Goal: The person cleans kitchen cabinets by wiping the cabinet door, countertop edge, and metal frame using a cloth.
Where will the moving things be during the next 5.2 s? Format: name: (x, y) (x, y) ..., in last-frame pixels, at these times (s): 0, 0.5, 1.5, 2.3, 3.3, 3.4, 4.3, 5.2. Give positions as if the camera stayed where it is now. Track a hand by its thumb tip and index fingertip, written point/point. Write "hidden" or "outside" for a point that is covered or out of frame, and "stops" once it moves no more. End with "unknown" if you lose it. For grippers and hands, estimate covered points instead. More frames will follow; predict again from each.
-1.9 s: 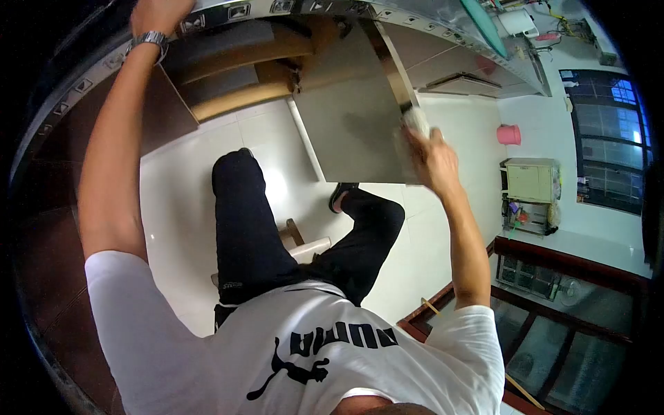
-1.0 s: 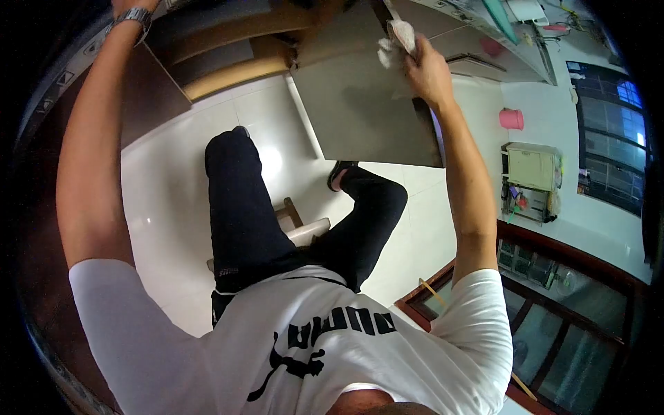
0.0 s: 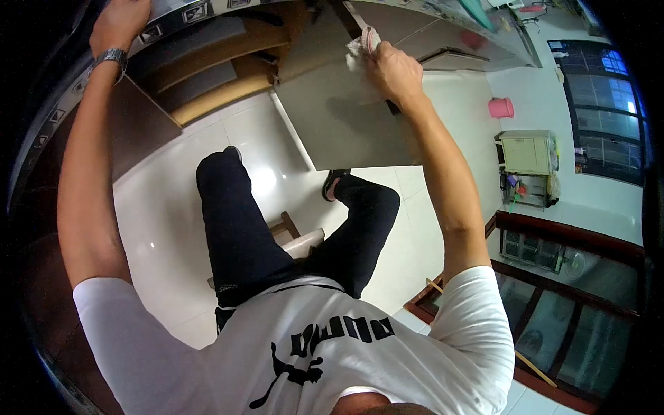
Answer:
white cleaning cloth: (363, 48) (390, 108) (364, 49) (366, 48) (394, 106) (387, 101) (372, 55) (388, 88)
right hand: (372, 61)/(385, 56) (402, 118)/(412, 112) (373, 61)/(385, 57) (377, 66)/(385, 59) (403, 117)/(410, 108) (399, 108)/(407, 100) (373, 70)/(390, 65) (390, 103)/(405, 96)

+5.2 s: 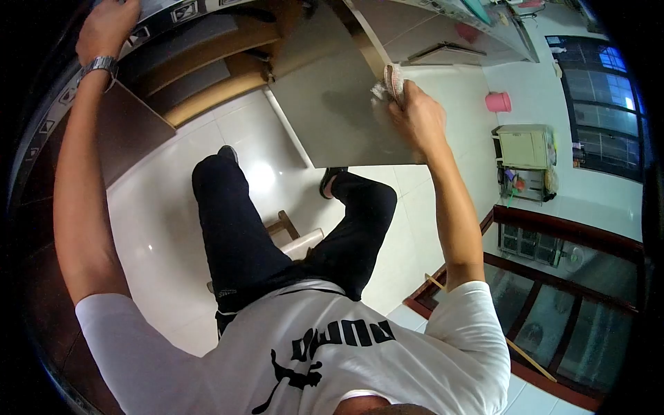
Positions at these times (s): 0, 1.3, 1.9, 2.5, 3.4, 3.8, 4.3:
white cleaning cloth: (389, 87) (358, 33) (387, 79) (338, 4) (410, 159) (408, 156) (391, 113)
left hand: outside/(114, 2) outside/(113, 4) outside outside/(113, 4) outside/(113, 11) outside/(118, 7) (127, 2)/(118, 16)
right hand: (391, 102)/(406, 95) (366, 41)/(380, 43) (403, 102)/(403, 77) (352, 19)/(357, 4) (419, 155)/(424, 134) (419, 153)/(424, 134) (396, 107)/(412, 107)

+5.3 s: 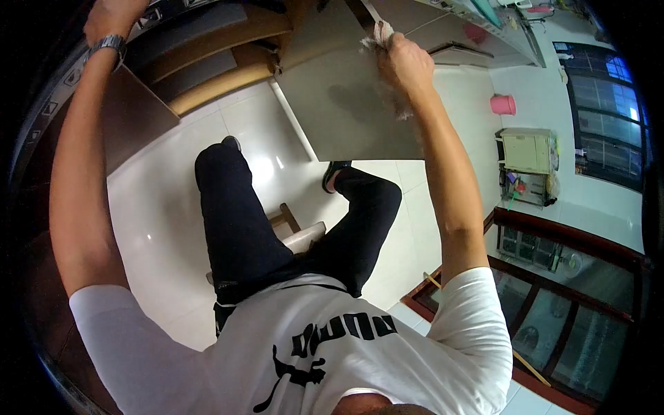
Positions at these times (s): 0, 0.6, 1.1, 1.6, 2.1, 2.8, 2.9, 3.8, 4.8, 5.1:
white cleaning cloth: (379, 40) (400, 86) (409, 108) (379, 41) (412, 131) (404, 118) (414, 145) (416, 165) (352, 103) (345, 112)
right hand: (388, 51)/(397, 48) (408, 98)/(417, 88) (419, 117)/(422, 105) (384, 53)/(397, 51) (421, 128)/(427, 114) (412, 115)/(424, 111) (421, 143)/(430, 133) (430, 156)/(436, 151) (350, 122)/(355, 107) (338, 128)/(338, 116)

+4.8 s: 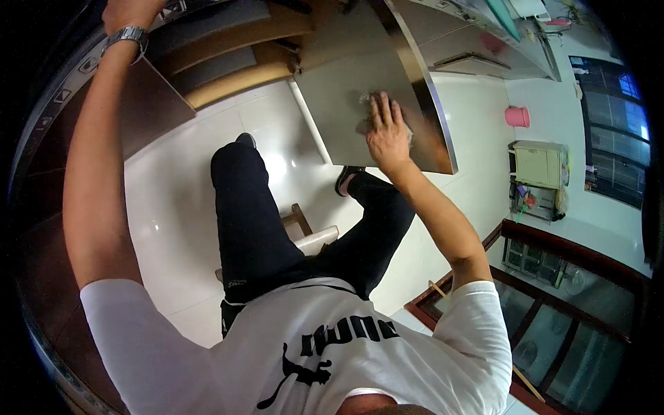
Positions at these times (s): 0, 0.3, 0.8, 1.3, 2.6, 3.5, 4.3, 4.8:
white cleaning cloth: (371, 108) (363, 117) (348, 83) (338, 47) (327, 43) (323, 65) (339, 107) (341, 41)
left hand: outside outside outside outside outside outside (329, 99)/(340, 99) (339, 27)/(341, 31)
right hand: (369, 127)/(374, 112) (356, 132)/(356, 120) (335, 98)/(332, 87) (333, 65)/(336, 53) (336, 46)/(337, 31) (340, 62)/(343, 58) (376, 177)/(380, 154) (402, 194)/(406, 184)

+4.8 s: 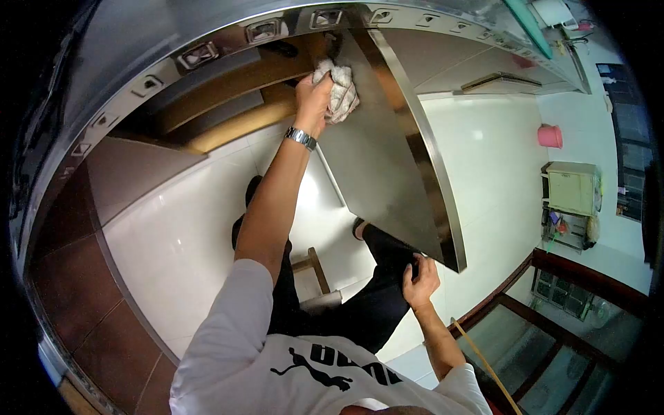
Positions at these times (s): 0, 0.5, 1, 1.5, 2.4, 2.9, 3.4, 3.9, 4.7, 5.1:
white cleaning cloth: (338, 91) (332, 95) (331, 103) (330, 104) (331, 101) (336, 101) (329, 103) (335, 90) (356, 130) (362, 187)
left hand: (333, 73)/(338, 76) (325, 79)/(328, 78) (331, 78)/(325, 78) (326, 72)/(329, 87) (329, 70)/(329, 86) (332, 73)/(327, 80) (328, 91)/(322, 90) (329, 65)/(334, 75) (353, 123)/(350, 131) (354, 167)/(359, 176)
right hand: (412, 266)/(418, 256) (417, 268)/(421, 258) (416, 267)/(419, 257) (415, 265)/(418, 257) (417, 265)/(420, 257) (415, 265)/(418, 257) (416, 265)/(418, 258) (416, 265)/(419, 258) (411, 262)/(415, 256) (391, 238)/(395, 232)

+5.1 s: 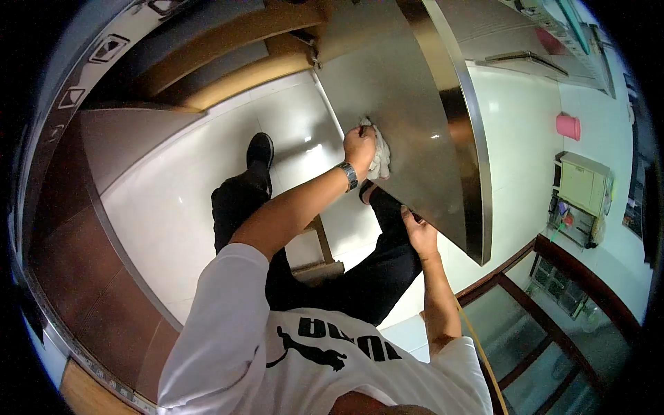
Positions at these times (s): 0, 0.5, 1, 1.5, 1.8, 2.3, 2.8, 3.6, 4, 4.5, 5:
white cleaning cloth: (377, 151) (351, 165) (334, 246) (340, 255) (335, 249) (373, 251) (299, 291) (260, 271) (268, 251) (329, 67) outside
metal-edged cabinet door: (399, 124) (386, 156) (378, 181) (378, 181) (377, 172) (359, 239) (338, 226) (305, 196) (325, 186) stops
left hand: (368, 128)/(373, 138) (343, 146)/(346, 146) (333, 225)/(337, 227) (351, 245)/(354, 252) (361, 257)/(334, 218) (351, 292)/(317, 262) (260, 285)/(261, 268) (205, 244)/(223, 244) (84, 39)/(92, 42) unknown
right hand: (403, 210)/(407, 204) (373, 224)/(378, 218) (341, 254)/(347, 226) (346, 254)/(356, 218) (347, 248)/(350, 219) (377, 264)/(379, 235) (295, 314)/(310, 277) (263, 287)/(257, 259) (262, 264)/(287, 218) (325, 77)/(355, 50) outside

